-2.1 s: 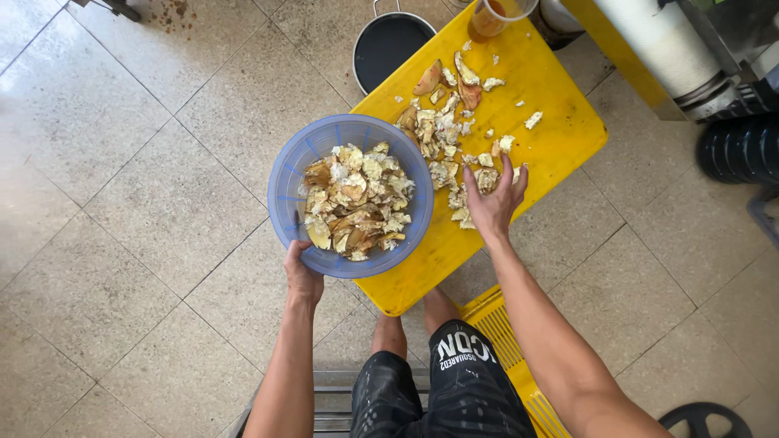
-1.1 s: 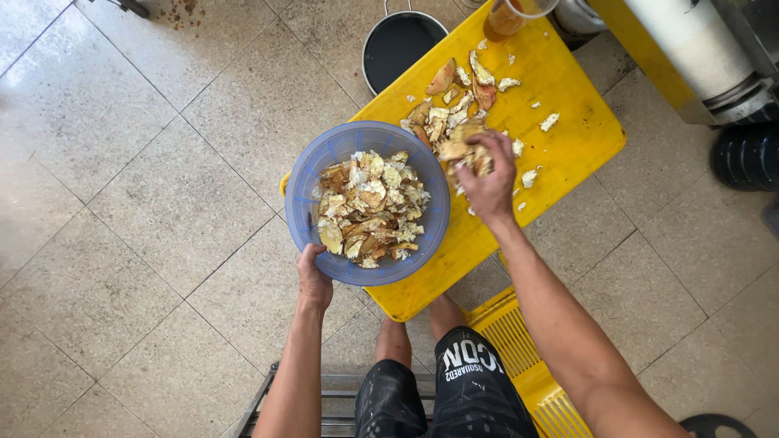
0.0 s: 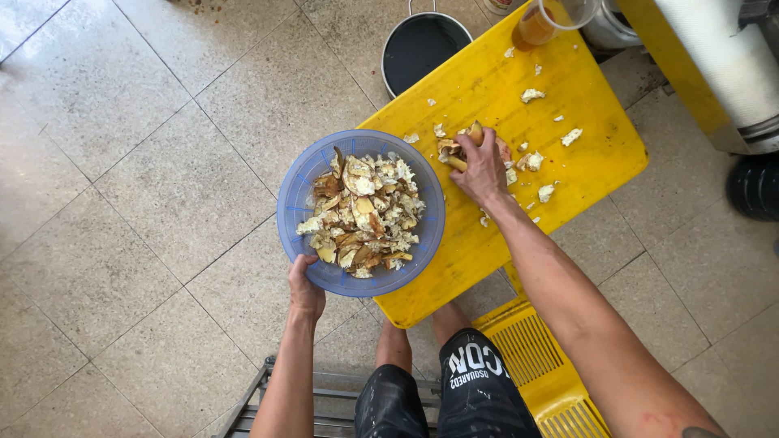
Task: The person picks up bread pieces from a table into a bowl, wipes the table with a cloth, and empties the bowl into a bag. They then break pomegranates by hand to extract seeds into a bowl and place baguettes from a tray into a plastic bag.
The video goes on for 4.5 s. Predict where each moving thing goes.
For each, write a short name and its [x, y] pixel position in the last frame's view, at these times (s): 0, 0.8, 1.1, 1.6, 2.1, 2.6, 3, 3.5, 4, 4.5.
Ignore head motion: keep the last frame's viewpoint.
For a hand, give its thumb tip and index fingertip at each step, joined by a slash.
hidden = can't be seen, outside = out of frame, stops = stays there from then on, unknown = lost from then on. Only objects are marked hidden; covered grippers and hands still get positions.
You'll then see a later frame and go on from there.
blue plastic colander bowl: [362, 213] [388, 195] [374, 198] [372, 196] [378, 195] [431, 207] [440, 198] [431, 196] [418, 192] [393, 179]
dark patterned cloth: hidden hidden hidden hidden hidden outside outside outside [678, 232] [630, 147]
pile of peel scraps: [477, 151] [506, 165] [504, 161] [487, 132] [495, 144] [431, 208] [445, 200] [439, 197] [424, 193] [405, 176]
left hand: [311, 256]/[319, 246] [343, 241]/[353, 229] [328, 244]/[338, 230] [326, 242]/[333, 230] [328, 241]/[335, 230] [372, 240]/[383, 230] [379, 237]/[389, 222] [375, 238]/[385, 221] [357, 225]/[371, 209] [340, 211]/[351, 195]
right hand: [451, 173]/[456, 138] [450, 197]/[444, 180] [510, 186]/[524, 177] [452, 144]/[495, 111] [484, 136]/[492, 124] [444, 212]/[454, 196] outside outside outside [615, 153]/[652, 134]

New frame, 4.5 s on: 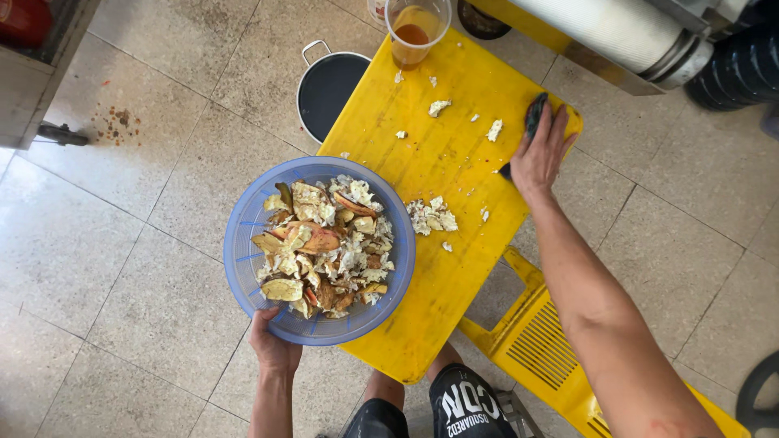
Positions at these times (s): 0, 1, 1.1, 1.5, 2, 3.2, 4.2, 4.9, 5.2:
blue plastic colander bowl: [319, 251] [303, 257] [296, 260] [292, 260] [292, 262] [292, 263] [238, 205] [240, 190] [241, 187]
dark patterned cloth: [531, 128] [448, 52] [426, 77] [414, 111] [402, 103] [440, 146] [453, 200] [390, 218] [421, 295]
pile of peel scraps: [324, 248] [307, 249] [301, 250] [296, 250] [295, 252] [296, 256] [238, 201] [242, 188] [240, 185]
left hand: [273, 309]/[284, 283] [271, 321]/[274, 294] [266, 323]/[270, 296] [263, 325]/[264, 299] [264, 328]/[265, 302] [260, 330]/[265, 307] [170, 238]/[192, 224] [166, 204]/[190, 195] [167, 189]/[192, 184]
right hand: [525, 134]/[549, 103] [457, 58]/[455, 29] [442, 91]/[433, 64] [424, 119]/[418, 94] [411, 105]/[399, 87] [448, 158]/[446, 137] [468, 209]/[477, 189] [405, 232]/[398, 205] [439, 301]/[453, 284]

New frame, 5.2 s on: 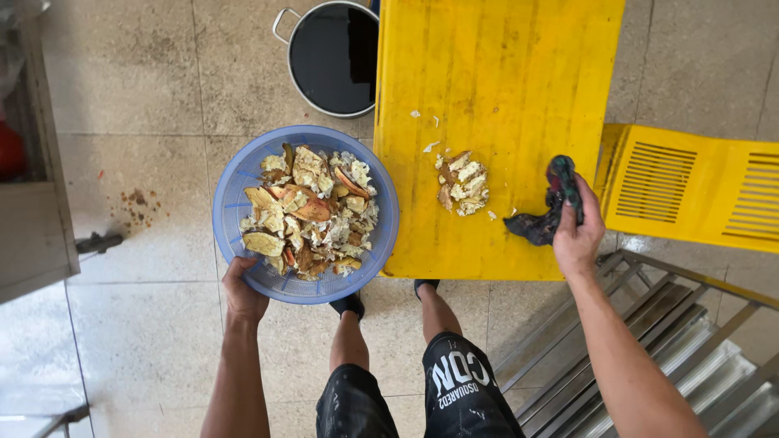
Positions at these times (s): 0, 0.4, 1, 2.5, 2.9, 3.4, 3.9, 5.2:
blue plastic colander bowl: [306, 214] [284, 200] [297, 198] [302, 190] [308, 187] [304, 188] [307, 190] [238, 309]
dark patterned cloth: [551, 204] [498, 199] [477, 125] [471, 171] [458, 160] [317, 175] [520, 181] [178, 358]
pile of peel scraps: [309, 212] [286, 197] [298, 196] [305, 187] [309, 185] [300, 188] [310, 189] [222, 325]
left hand: [248, 255]/[262, 238] [223, 232]/[240, 217] [237, 213]/[252, 204] [248, 192]/[265, 184] [252, 189]/[267, 181] [252, 192]/[267, 182] [251, 194]/[266, 186] [196, 375]/[211, 352]
right hand: [569, 200]/[576, 176] [502, 215]/[515, 192] [489, 129]/[497, 95] [416, 97]/[413, 81] [457, 177]/[473, 145] [333, 194]/[328, 162] [524, 195]/[551, 173] [200, 357]/[177, 317]

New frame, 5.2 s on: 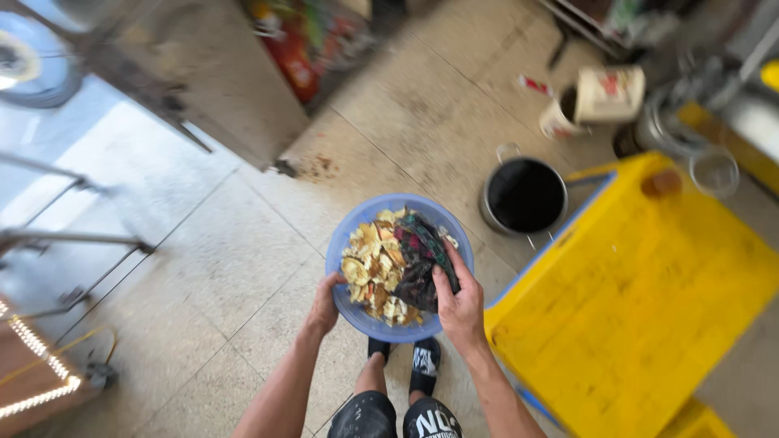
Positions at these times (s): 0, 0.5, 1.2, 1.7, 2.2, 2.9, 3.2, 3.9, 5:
blue plastic colander bowl: [399, 268] [185, 352] outside outside outside outside outside outside outside
dark patterned cloth: [422, 258] outside outside outside hidden hidden hidden hidden hidden
pile of peel scraps: [381, 266] [169, 382] outside outside outside outside outside outside outside
left hand: [342, 276]/[355, 274] [160, 432]/[177, 402] outside outside outside outside outside outside outside
right hand: [437, 269]/[447, 239] [85, 404]/[25, 386] outside outside outside outside outside outside outside

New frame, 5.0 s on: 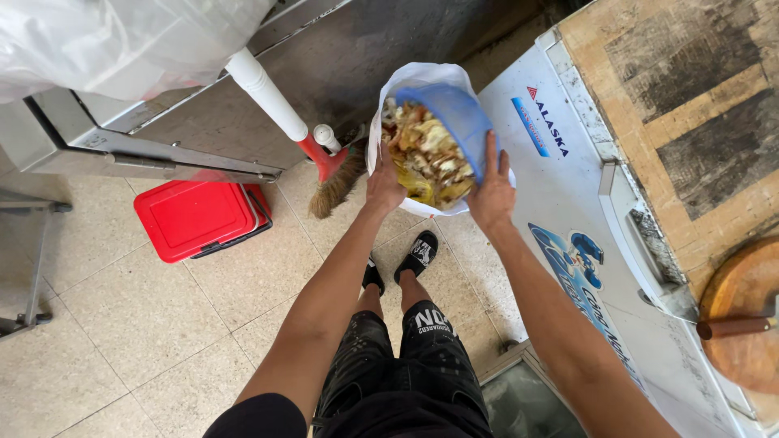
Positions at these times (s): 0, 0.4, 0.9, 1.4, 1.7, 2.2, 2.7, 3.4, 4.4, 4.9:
blue plastic colander bowl: [446, 131] [468, 93] [503, 84] [470, 84] [486, 47] [508, 11] [442, 10] [523, 19] outside outside
pile of peel scraps: [426, 148] [423, 125] [423, 125] [423, 125] [423, 125] [423, 125] [423, 125] [423, 125] hidden hidden
left hand: [398, 191]/[379, 139] [399, 198]/[393, 148] [397, 183]/[387, 147] [369, 46]/[375, 31] [371, 30]/[372, 31] [371, 61]/[366, 52] [388, 66]/[376, 52] outside outside outside
right hand: [478, 185]/[496, 132] [503, 152]/[512, 96] [530, 159]/[544, 101] [519, 158]/[526, 102] [519, 130]/[534, 74] [513, 91]/[522, 73] [501, 42]/[531, 14] [572, 71]/[605, 17] [342, 418]/[342, 414] outside

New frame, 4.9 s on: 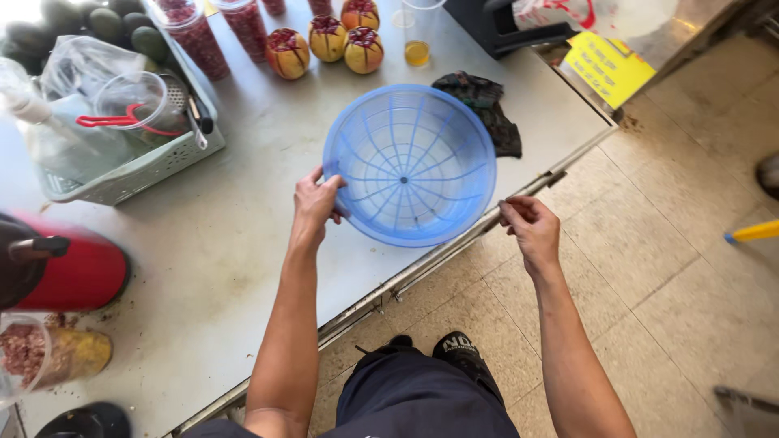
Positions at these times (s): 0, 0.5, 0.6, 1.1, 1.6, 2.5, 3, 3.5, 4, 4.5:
blue plastic colander bowl: [409, 165] [359, 87] [360, 79] [390, 33] stops
scored yellow pomegranate: [364, 51] [364, 51] [364, 51] [364, 55] [364, 132] [371, 147] [369, 145] [357, 144] [355, 135] [362, 151]
left hand: [339, 183]/[341, 169] [266, 138]/[244, 128] [269, 133]/[245, 120] [314, 96]/[298, 93] [352, 97]/[353, 108] [349, 101]/[363, 126] [346, 103]/[363, 131] [319, 112]/[345, 122] [301, 132]/[332, 126] [349, 140]/[343, 151]
right hand: [504, 205]/[506, 202] [371, 67]/[384, 28] [355, 52]/outside [355, 73]/[374, 1] [364, 106]/[352, 89] [363, 112]/[360, 111] [361, 111]/[358, 110] [377, 97]/[370, 105] [392, 89]/[370, 97] [384, 99]/[374, 105]

